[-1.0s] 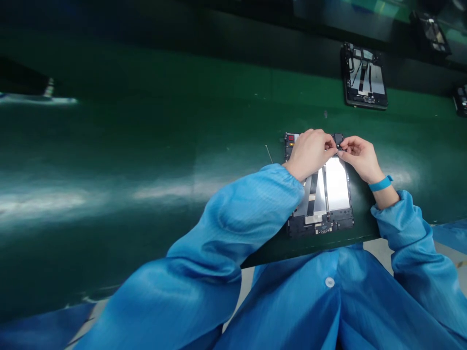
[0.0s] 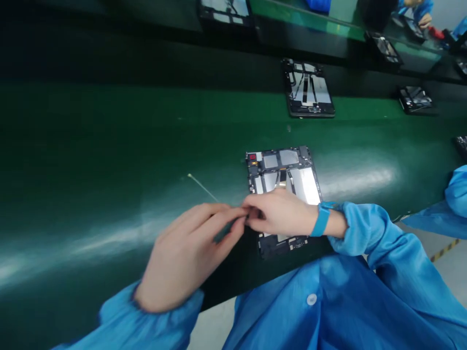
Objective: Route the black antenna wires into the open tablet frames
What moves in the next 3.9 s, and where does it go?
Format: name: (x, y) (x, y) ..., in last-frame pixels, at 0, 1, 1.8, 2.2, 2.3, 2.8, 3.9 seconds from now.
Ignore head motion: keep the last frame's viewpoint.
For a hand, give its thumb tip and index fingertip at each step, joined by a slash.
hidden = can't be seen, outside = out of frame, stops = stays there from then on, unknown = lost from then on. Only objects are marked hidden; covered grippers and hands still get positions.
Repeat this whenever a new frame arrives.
left hand: (235, 216)/(246, 214) (265, 225)/(255, 198) (260, 210)/(245, 195) (259, 210)/(243, 199) (259, 209)/(245, 197) (257, 198)/(243, 188) (264, 172)/(243, 168)
right hand: (248, 220)/(243, 217) (260, 194)/(256, 202) (258, 192)/(254, 198) (261, 188)/(255, 195) (262, 183)/(255, 189) (261, 179)/(251, 185) (270, 164)/(259, 162)

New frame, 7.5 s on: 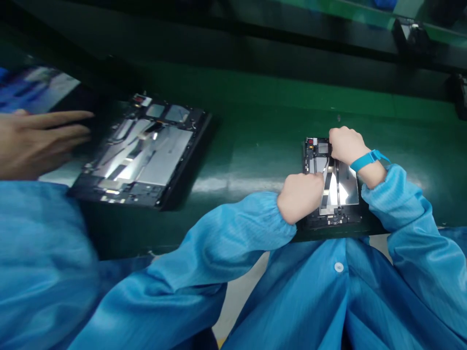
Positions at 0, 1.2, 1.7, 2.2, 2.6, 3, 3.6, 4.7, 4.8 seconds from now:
black antenna wire: hidden (322, 159) (324, 161) (324, 161) (324, 162) (325, 163) (333, 154) (344, 158) (347, 159)
left hand: (314, 187)/(314, 187) (307, 163)/(304, 158) (306, 164)/(303, 158) (309, 164)/(302, 158) (307, 157)/(306, 158) (310, 153)/(307, 159) (320, 162)/(318, 160) (326, 165)/(327, 163) (335, 160)/(335, 160)
right hand: (339, 146)/(331, 142) (333, 168)/(326, 169) (333, 169)/(326, 171) (333, 170)/(325, 170) (336, 171)/(325, 170) (335, 173)/(325, 170) (346, 154)/(337, 152) (355, 161)/(353, 158) (355, 161)/(354, 158)

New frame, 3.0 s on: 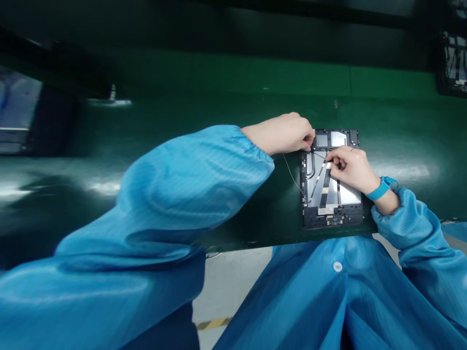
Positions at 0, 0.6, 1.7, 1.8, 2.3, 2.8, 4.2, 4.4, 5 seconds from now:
black antenna wire: (323, 157) (332, 146) (344, 150) (347, 150) (353, 151) (357, 144) (353, 144) (352, 145) (356, 150)
left hand: (306, 146)/(304, 152) (318, 155)/(316, 153) (324, 158)/(326, 156) (334, 153)/(335, 153) (344, 148)/(343, 151) (354, 145)/(354, 147) (346, 140)/(346, 143) (349, 140)/(349, 143) (348, 147)/(349, 150)
right hand: (335, 167)/(324, 164) (347, 145)/(336, 143) (357, 153)/(355, 150) (357, 153)/(355, 150) (360, 153)/(360, 151) (357, 142)/(361, 138) (351, 149)/(356, 139) (349, 148)/(352, 143) (358, 151)/(361, 156)

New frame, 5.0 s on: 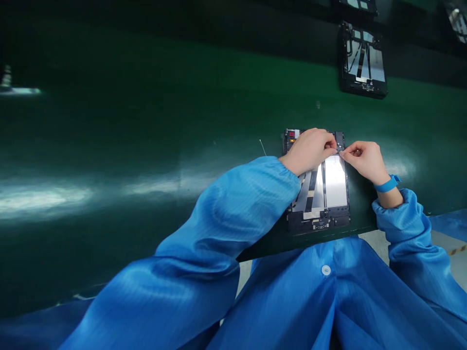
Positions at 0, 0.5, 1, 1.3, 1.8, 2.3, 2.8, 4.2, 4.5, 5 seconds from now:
black antenna wire: (339, 152) (341, 147) (336, 145) (335, 146) (326, 149) hidden hidden hidden hidden hidden
left hand: (331, 149)/(332, 152) (334, 148)/(338, 152) (329, 146)/(330, 149) (329, 146)/(330, 150) (299, 139)/(305, 130) (270, 183)/(278, 170) (289, 196)/(284, 181) (284, 174)/(280, 166) (286, 170)/(276, 156) (290, 153)/(278, 147)
right hand: (341, 153)/(344, 158) (341, 147)/(344, 148) (336, 149)/(334, 141) (335, 150)/(335, 143) (343, 142)/(344, 134) (287, 189)/(284, 194) (292, 173)/(287, 179) (292, 157)/(284, 160) (292, 147)/(286, 146) (298, 147)/(290, 143)

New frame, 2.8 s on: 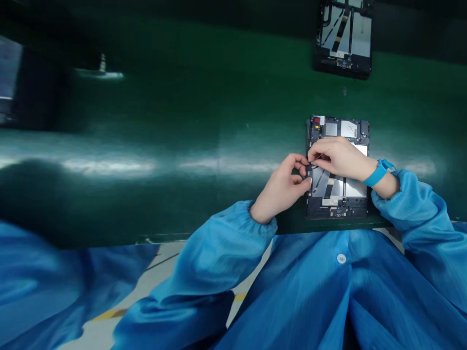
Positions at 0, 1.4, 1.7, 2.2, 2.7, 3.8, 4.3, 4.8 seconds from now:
open tablet frame: (338, 168) (338, 168) (338, 168) (338, 168) (339, 169) (101, 125) stops
open tablet frame: (344, 36) (344, 36) (344, 36) (344, 36) (344, 36) (264, 20) (290, 10) (335, 173)
left hand: (309, 182)/(306, 167) (306, 161)/(303, 152) (309, 157)/(300, 142) (313, 140)/(302, 133) (309, 140)/(305, 140) (260, 44)/(245, 48) (283, 31)/(276, 43) (308, 206)/(301, 200)
right hand: (314, 160)/(309, 165) (315, 144)/(307, 147) (316, 134)/(310, 133) (321, 134)/(314, 131) (348, 140)/(359, 115) (347, 149)/(347, 135) (350, 145)/(351, 134) (355, 137)/(353, 126)

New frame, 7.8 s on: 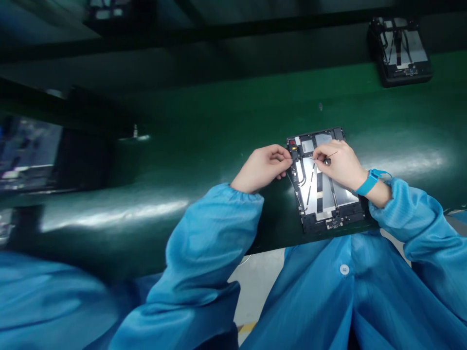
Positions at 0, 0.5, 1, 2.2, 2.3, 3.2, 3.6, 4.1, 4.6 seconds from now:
black antenna wire: (315, 158) (316, 160) (317, 160) (326, 152) (329, 151) (336, 147) (339, 147) (341, 142) (339, 142)
left hand: (293, 163)/(289, 160) (296, 167)/(287, 160) (294, 157)/(293, 159) (312, 166)/(309, 159) (311, 167)/(312, 159) (325, 154)/(324, 147) (334, 148)/(332, 151) (340, 144)/(341, 144) (332, 142)/(335, 144)
right hand: (317, 160)/(311, 162) (319, 160)/(312, 163) (323, 162)/(316, 164) (337, 154)/(334, 155) (337, 154)/(338, 152) (340, 149)/(345, 145) (341, 150)/(348, 143) (338, 143)/(348, 135) (339, 148)/(344, 137)

